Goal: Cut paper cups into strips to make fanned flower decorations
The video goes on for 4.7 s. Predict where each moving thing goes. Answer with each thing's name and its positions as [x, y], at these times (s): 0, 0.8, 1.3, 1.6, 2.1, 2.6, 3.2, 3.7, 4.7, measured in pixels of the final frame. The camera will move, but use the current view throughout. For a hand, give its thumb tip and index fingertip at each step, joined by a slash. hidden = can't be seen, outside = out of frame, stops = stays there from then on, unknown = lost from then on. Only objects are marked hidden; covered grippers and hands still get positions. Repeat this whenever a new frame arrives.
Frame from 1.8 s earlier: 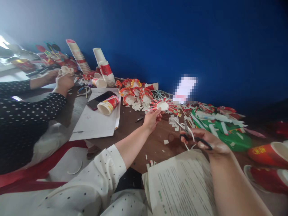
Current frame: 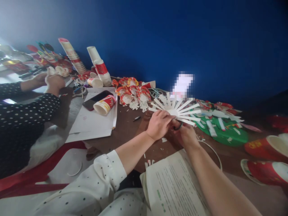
paper cup cut into a fan of strips: [173, 113] [171, 112] [167, 100] [166, 100] [169, 100] [176, 104] [176, 108] [176, 108] [173, 109]
black-handled scissors: [177, 124] [180, 124] [183, 122] [188, 118] [181, 120] [175, 128] stops
left hand: [171, 120]/[174, 118] [170, 115]/[169, 118] [168, 105]/[165, 106] [166, 104]/[164, 107] [169, 105]/[166, 105] [176, 110]/[172, 110] [180, 113]/[179, 114] [179, 113]/[176, 114] [176, 111]/[174, 114]
right hand: [171, 119]/[170, 118] [173, 119]/[174, 116] [170, 121]/[171, 119] [176, 121]/[180, 117] [178, 125]/[178, 123] [179, 116]/[177, 115] [179, 114]/[178, 117] stops

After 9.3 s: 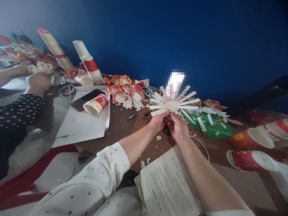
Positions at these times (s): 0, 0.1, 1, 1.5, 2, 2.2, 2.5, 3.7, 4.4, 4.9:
paper cup cut into a fan of strips: [172, 105] [172, 105] [172, 106] [174, 107] [184, 107] [180, 107] [179, 108] [168, 109] stops
left hand: [170, 109]/[168, 112] [170, 109]/[168, 112] [171, 110]/[169, 113] [174, 113]/[172, 111] [175, 113]/[175, 109] [174, 112]/[174, 111] [174, 111]/[175, 112] [171, 109]/[172, 110] [172, 113]/[173, 114] [171, 112]/[172, 112]
right hand: [169, 113]/[172, 115] [169, 113]/[172, 115] [169, 112]/[171, 114] [174, 111]/[176, 114] [186, 111]/[187, 113] [184, 111]/[185, 112] [182, 112]/[183, 110] [175, 113]/[175, 110] [175, 114]/[174, 115] [175, 112]/[174, 114]

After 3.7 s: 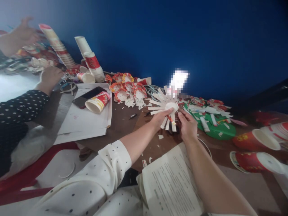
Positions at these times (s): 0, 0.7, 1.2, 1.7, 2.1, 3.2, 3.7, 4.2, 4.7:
right hand: [178, 112]/[178, 110] [178, 113]/[177, 114] [178, 112]/[177, 113] [177, 111]/[178, 114] [177, 112]/[179, 114] [177, 113]/[179, 115] [176, 114]/[178, 116] [177, 114]/[178, 115] [175, 114]/[176, 114]

